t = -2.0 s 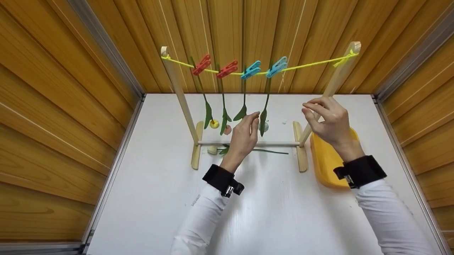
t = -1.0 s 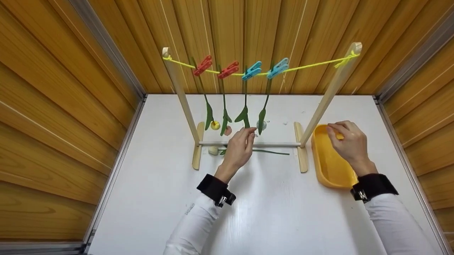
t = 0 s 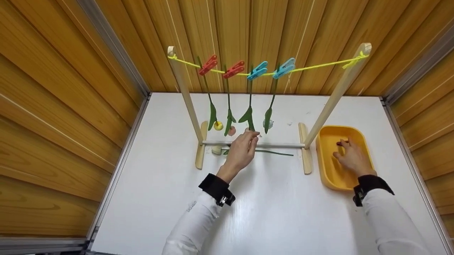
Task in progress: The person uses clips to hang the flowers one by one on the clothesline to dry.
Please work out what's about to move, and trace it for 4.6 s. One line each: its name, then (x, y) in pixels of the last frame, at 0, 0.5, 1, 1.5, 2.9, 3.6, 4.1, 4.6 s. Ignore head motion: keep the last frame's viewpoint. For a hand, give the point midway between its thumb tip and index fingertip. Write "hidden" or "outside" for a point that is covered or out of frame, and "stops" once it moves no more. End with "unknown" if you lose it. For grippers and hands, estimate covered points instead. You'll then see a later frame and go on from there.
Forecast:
purple clothespin: (343, 143) (344, 143) (341, 145) hidden (332, 155) (331, 147) (319, 143) (313, 138)
left hand: (262, 138) (262, 140) (262, 141) (263, 142) (258, 153) stops
right hand: (341, 149) (339, 151) (337, 154) (333, 159) (336, 160) (336, 151) (325, 148) (320, 145)

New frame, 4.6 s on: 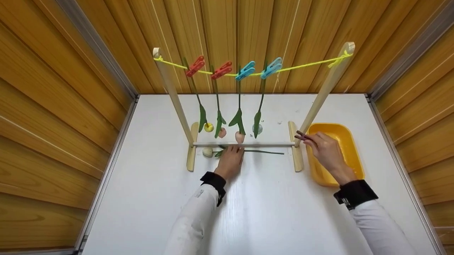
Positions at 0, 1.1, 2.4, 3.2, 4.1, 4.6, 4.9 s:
white tulip: (245, 150) (244, 164) (248, 159) (255, 138) (269, 110) (272, 105) (271, 104)
left hand: (247, 154) (245, 165) (249, 163) (259, 144) (272, 115) (275, 111) (275, 110)

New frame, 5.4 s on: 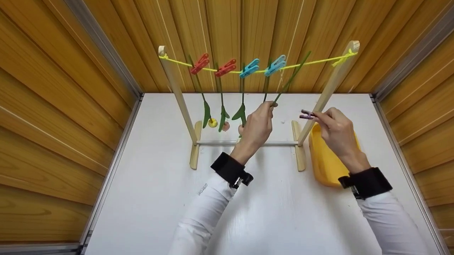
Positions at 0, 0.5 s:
purple clothespin: (308, 115) (319, 81)
right hand: (317, 118) (331, 82)

